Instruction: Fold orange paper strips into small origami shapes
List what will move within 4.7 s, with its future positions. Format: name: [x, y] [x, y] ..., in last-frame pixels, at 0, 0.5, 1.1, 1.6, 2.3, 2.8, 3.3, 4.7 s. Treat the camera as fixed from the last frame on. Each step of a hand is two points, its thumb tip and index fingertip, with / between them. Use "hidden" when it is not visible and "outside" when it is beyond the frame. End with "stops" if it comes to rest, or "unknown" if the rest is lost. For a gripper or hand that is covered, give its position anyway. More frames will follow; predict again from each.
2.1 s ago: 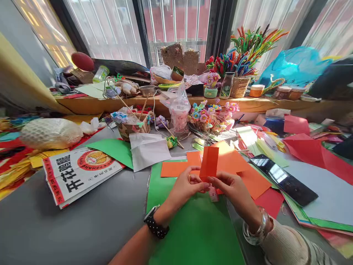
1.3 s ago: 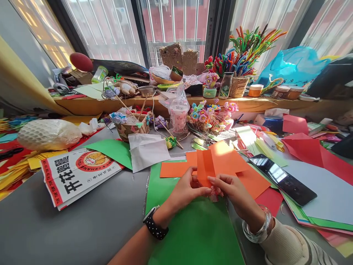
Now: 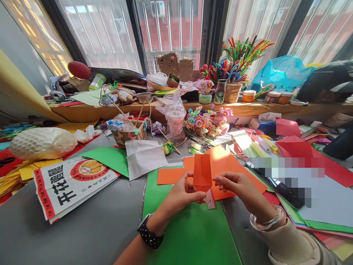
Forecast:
folded orange paper strip: [202, 173] [212, 169] [213, 175] [216, 172] [218, 171] [215, 172] [215, 176] [205, 203]
left hand: [208, 195]/[199, 178] [208, 196]/[201, 179] [209, 197]/[200, 181] [209, 191]/[209, 198] [208, 191]/[209, 197] [211, 193]/[211, 200] [212, 196]/[215, 205] [202, 180]/[204, 189]
right hand: [216, 178]/[215, 184] [214, 181]/[222, 192] [207, 188]/[203, 193] [209, 182]/[212, 194] [210, 181]/[213, 192] [209, 184]/[207, 191] [217, 175]/[215, 184] [212, 186]/[206, 184]

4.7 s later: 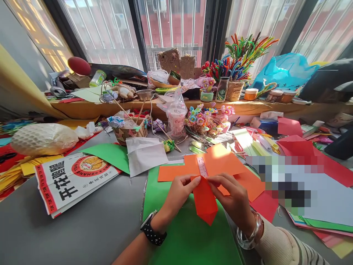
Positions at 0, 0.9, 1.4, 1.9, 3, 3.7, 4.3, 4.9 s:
folded orange paper strip: [205, 200] [206, 204] [204, 203] [203, 210] [202, 204] stops
left hand: [203, 177]/[205, 186] [201, 177]/[203, 188] [203, 180]/[204, 188] [205, 185]/[207, 193] [208, 189]/[199, 172] stops
right hand: [213, 183]/[207, 181] [212, 193]/[202, 185] [211, 182]/[209, 181] [207, 189]/[210, 198] [207, 185]/[209, 191] [207, 179]/[210, 193] [208, 181]/[208, 192] [207, 184]/[206, 190]

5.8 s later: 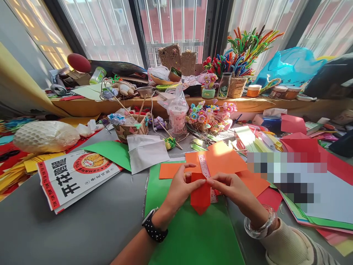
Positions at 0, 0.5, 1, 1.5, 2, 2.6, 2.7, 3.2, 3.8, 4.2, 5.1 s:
folded orange paper strip: [200, 194] [200, 198] [199, 196] [199, 198] [199, 199] [203, 196] [205, 197] [206, 193] [206, 197] [206, 198] [211, 201]
left hand: [206, 178]/[196, 167] [204, 178]/[196, 167] [201, 174]/[190, 167] [201, 175]/[191, 169] [201, 175]/[190, 167] [202, 176]/[204, 175] [204, 177]/[206, 176] [198, 169]/[207, 175] [204, 176]/[210, 181] [206, 180]/[212, 181] [205, 179]/[213, 186]
right hand: [209, 182]/[208, 188] [208, 183]/[207, 190] [208, 183]/[205, 189] [209, 180]/[208, 189] [208, 185]/[206, 192] [209, 179]/[207, 184] [209, 178]/[207, 181] [211, 179]/[208, 182] [211, 180]/[208, 185] stops

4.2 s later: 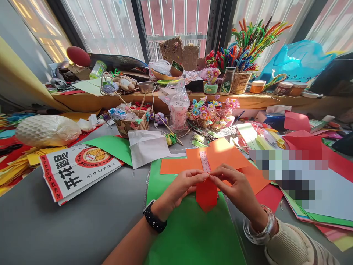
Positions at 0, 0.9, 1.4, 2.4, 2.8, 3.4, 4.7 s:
left hand: [207, 176]/[212, 177] [206, 175]/[214, 182] [209, 179]/[214, 180] [210, 178]/[214, 182] [210, 178]/[215, 182] [211, 179]/[214, 181] [211, 180]/[210, 187]
right hand: [211, 177]/[208, 180] [213, 175]/[210, 180] [213, 175]/[210, 180] [212, 174]/[209, 177] [212, 175]/[212, 181] [213, 173]/[212, 181] [212, 174]/[216, 184]

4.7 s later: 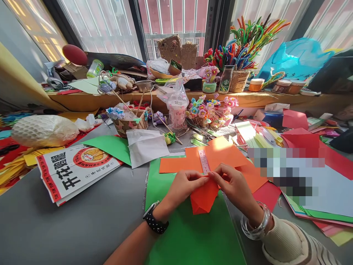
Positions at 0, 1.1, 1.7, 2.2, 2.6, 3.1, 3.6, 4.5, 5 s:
left hand: [210, 178]/[209, 186] [206, 175]/[207, 181] [207, 182]/[207, 187] [206, 180]/[206, 185] [204, 174]/[203, 180] [209, 178]/[207, 184] [211, 182]/[205, 186] stops
right hand: [211, 172]/[215, 182] [211, 174]/[209, 179] [212, 181]/[210, 186] [212, 177]/[210, 182] [221, 165]/[217, 168] [215, 172]/[212, 180] [211, 175]/[209, 184] [213, 172]/[213, 185] [210, 176]/[211, 183]

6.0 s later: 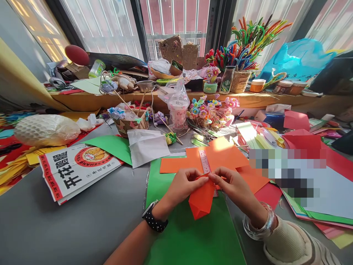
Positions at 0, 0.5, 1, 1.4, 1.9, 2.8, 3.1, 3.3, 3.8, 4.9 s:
folded orange paper strip: [202, 197] [203, 198] [201, 192] [198, 183] [199, 184] [207, 174] [204, 177] [205, 176] [207, 179] [208, 181]
left hand: [210, 178]/[204, 184] [211, 179]/[204, 185] [207, 174]/[202, 179] [199, 166]/[196, 171] [200, 167]/[200, 170] [200, 167]/[202, 168] [200, 166]/[204, 174] [202, 168]/[205, 172] [204, 173]/[208, 171] [203, 172]/[205, 176]
right hand: [211, 175]/[212, 182] [212, 171]/[214, 182] [210, 175]/[209, 181] [211, 173]/[208, 177] [210, 174]/[208, 178] [218, 169]/[212, 167] [216, 172]/[209, 170] [216, 172]/[209, 171] [213, 172]/[208, 174] [211, 174]/[209, 179]

